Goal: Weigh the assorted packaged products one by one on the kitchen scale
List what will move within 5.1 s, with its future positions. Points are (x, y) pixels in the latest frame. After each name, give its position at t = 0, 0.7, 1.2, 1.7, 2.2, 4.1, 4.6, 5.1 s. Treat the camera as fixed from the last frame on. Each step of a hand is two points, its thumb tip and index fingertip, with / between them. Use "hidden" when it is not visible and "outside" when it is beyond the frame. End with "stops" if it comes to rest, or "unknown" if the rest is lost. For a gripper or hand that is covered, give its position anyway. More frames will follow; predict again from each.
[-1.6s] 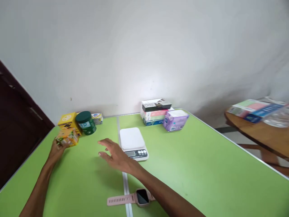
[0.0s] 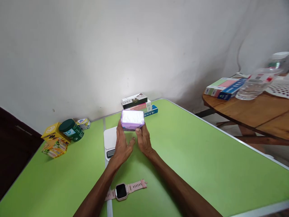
purple soft pack with white top: (132, 120) (112, 135) (112, 135) (108, 135) (83, 142) (69, 143) stops
black and white R&O box: (135, 101) (135, 101) (135, 101) (135, 101) (135, 101) (135, 102) (140, 105) (142, 107)
pink toothpaste box: (139, 107) (139, 107) (139, 107) (139, 107) (139, 107) (139, 107) (143, 110) (143, 113)
light green toothpaste box: (144, 110) (144, 110) (144, 110) (144, 110) (144, 110) (140, 112) (144, 114) (145, 119)
blue toothpaste box: (149, 112) (149, 112) (149, 112) (149, 112) (149, 112) (142, 116) (144, 120) (144, 124)
left hand: (134, 138)/(124, 121) (100, 148)/(94, 140) (98, 147)/(95, 142) (115, 143)/(97, 135) (93, 144)/(74, 143) (134, 115)/(128, 102) unknown
right hand: (138, 128)/(136, 118) (128, 132)/(128, 128) (129, 132)/(127, 130) (119, 142)/(117, 131) (92, 153)/(92, 140) (155, 99)/(150, 103) (157, 103)/(152, 109) unknown

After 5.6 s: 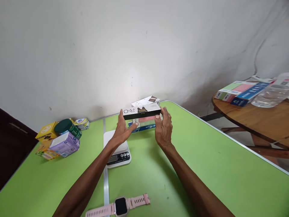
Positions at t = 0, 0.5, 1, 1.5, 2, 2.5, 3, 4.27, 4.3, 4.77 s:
black and white R&O box: (142, 112) (113, 140) (115, 143) (110, 146) (56, 169) (57, 163) (55, 165) stops
pink toothpaste box: (145, 119) (145, 119) (145, 119) (145, 119) (145, 119) (145, 119) (145, 119) (116, 132) (114, 134) (113, 142)
left hand: (138, 124)/(121, 109) (106, 159)/(96, 139) (98, 158)/(89, 144) (101, 162)/(93, 147) (49, 173)/(44, 169) (49, 171)/(41, 168) (54, 168)/(35, 165) (101, 141)/(98, 131) (100, 143)/(97, 133) (89, 150)/(90, 143)
right hand: (156, 116)/(158, 106) (127, 145)/(127, 134) (138, 141)/(135, 138) (125, 151)/(125, 140) (59, 174)/(74, 157) (58, 176)/(67, 157) (119, 146)/(119, 133) (133, 136)/(131, 125) (131, 138)/(130, 127) (136, 139)/(133, 137)

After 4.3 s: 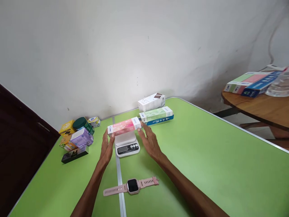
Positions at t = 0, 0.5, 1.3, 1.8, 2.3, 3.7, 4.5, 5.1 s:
pink toothpaste box: (124, 127) (123, 135) (122, 136) (81, 148) (70, 153) stops
light green toothpaste box: (156, 114) (156, 114) (156, 114) (156, 114) (156, 114) (156, 113) (122, 131) (122, 133)
left hand: (113, 133)/(109, 127) (103, 141)/(103, 137) (112, 148)/(107, 139) (69, 156)/(66, 152) (63, 156)/(60, 156) (147, 114)/(139, 113) (109, 138)/(105, 133) (105, 141)/(103, 137)
right hand: (139, 128)/(137, 121) (144, 131)/(141, 131) (137, 137)/(137, 131) (91, 151)/(94, 141) (76, 154)/(80, 146) (172, 113)/(171, 110) (136, 134)/(135, 127) (141, 132)/(138, 132)

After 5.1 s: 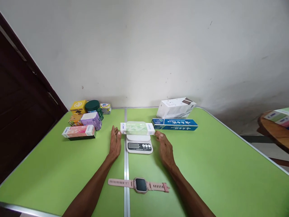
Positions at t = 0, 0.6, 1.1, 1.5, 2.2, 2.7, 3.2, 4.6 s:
light green toothpaste box: (137, 128) (137, 128) (136, 128) (92, 124) (75, 128) stops
blue toothpaste box: (175, 124) (175, 124) (175, 124) (175, 124) (175, 124) (175, 124) (176, 122) (138, 127)
left hand: (118, 131)/(113, 125) (119, 132)/(115, 125) (122, 134)/(118, 125) (77, 129)/(78, 126) (64, 130)/(64, 131) (151, 149)/(139, 129) (168, 114)/(154, 116) (116, 130)/(112, 126)
right hand: (161, 134)/(154, 131) (161, 134)/(155, 129) (155, 136)/(153, 127) (109, 133)/(111, 121) (85, 133)/(89, 124) (208, 130)/(214, 125) (202, 125)/(198, 122) (166, 131)/(162, 129)

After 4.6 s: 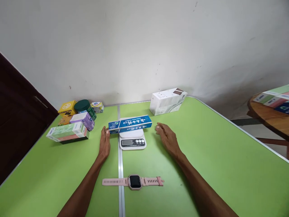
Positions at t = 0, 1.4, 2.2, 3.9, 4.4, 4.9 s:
blue toothpaste box: (130, 124) (66, 126) (62, 128) stops
large white box with brown pictures: (168, 101) (168, 101) (168, 101) (168, 104) (156, 114) (128, 119)
left hand: (107, 129)/(105, 125) (43, 132)/(46, 130) (44, 132)/(45, 133) unknown
right hand: (157, 125)/(155, 123) (83, 130)/(89, 120) (69, 138)/(80, 122) (188, 108)/(178, 111) (174, 130)/(171, 120) (144, 132)/(143, 123)

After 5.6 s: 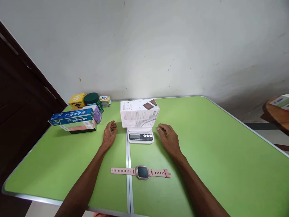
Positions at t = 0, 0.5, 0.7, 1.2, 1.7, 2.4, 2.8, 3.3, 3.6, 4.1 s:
large white box with brown pictures: (140, 114) (139, 115) (132, 117) (71, 139) (69, 140) (66, 142) (79, 136) (135, 115) (138, 115) (138, 116)
left hand: (117, 128)/(115, 121) (129, 127)/(121, 115) (121, 131)/(115, 119) (64, 152)/(62, 145) (68, 146)/(55, 143) (42, 151)/(46, 144) (61, 145)/(66, 134) (124, 121)/(121, 112) (121, 120)/(121, 113) (108, 120)/(115, 121)
right hand: (158, 128)/(157, 126) (152, 124)/(154, 114) (146, 129)/(149, 115) (82, 154)/(90, 132) (79, 158)/(88, 138) (76, 151)/(92, 132) (81, 148)/(98, 126) (143, 119)/(147, 111) (158, 117)/(154, 113) (162, 122)/(157, 125)

